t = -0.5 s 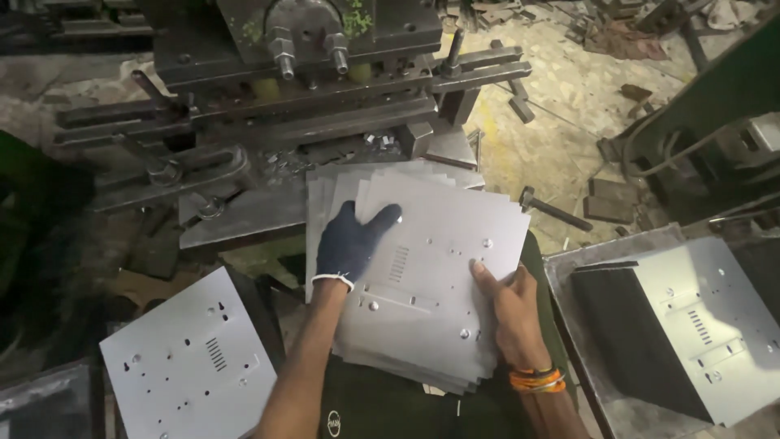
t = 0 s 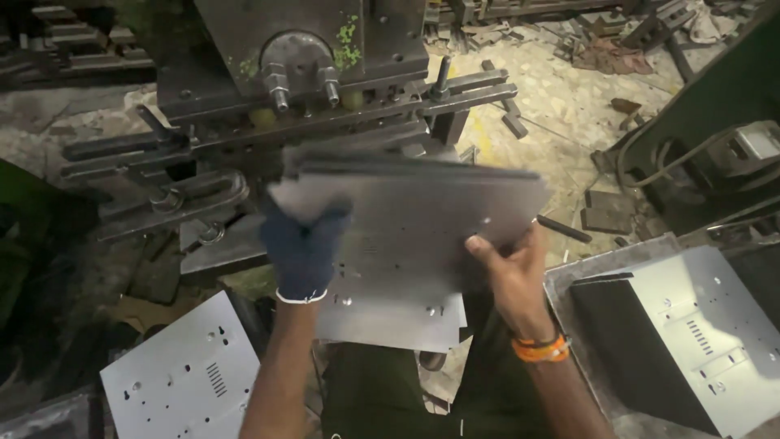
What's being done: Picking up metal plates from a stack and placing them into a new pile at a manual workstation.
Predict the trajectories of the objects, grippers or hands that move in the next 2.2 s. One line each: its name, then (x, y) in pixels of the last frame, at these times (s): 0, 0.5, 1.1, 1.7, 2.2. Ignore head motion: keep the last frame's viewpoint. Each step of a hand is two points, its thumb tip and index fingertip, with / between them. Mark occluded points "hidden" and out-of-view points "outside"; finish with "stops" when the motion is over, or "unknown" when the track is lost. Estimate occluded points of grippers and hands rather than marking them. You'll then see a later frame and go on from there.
bunch of perforated metal plates: (408, 229) (405, 231) (383, 231) (387, 218) (397, 229)
left hand: (341, 208)/(287, 180) (332, 250)/(290, 234) (301, 263)/(280, 238) (306, 235)/(296, 215) (310, 254)/(292, 228)
right hand: (472, 237)/(494, 208) (456, 249)/(477, 221) (443, 242)/(462, 199) (439, 225)/(451, 203) (443, 240)/(458, 220)

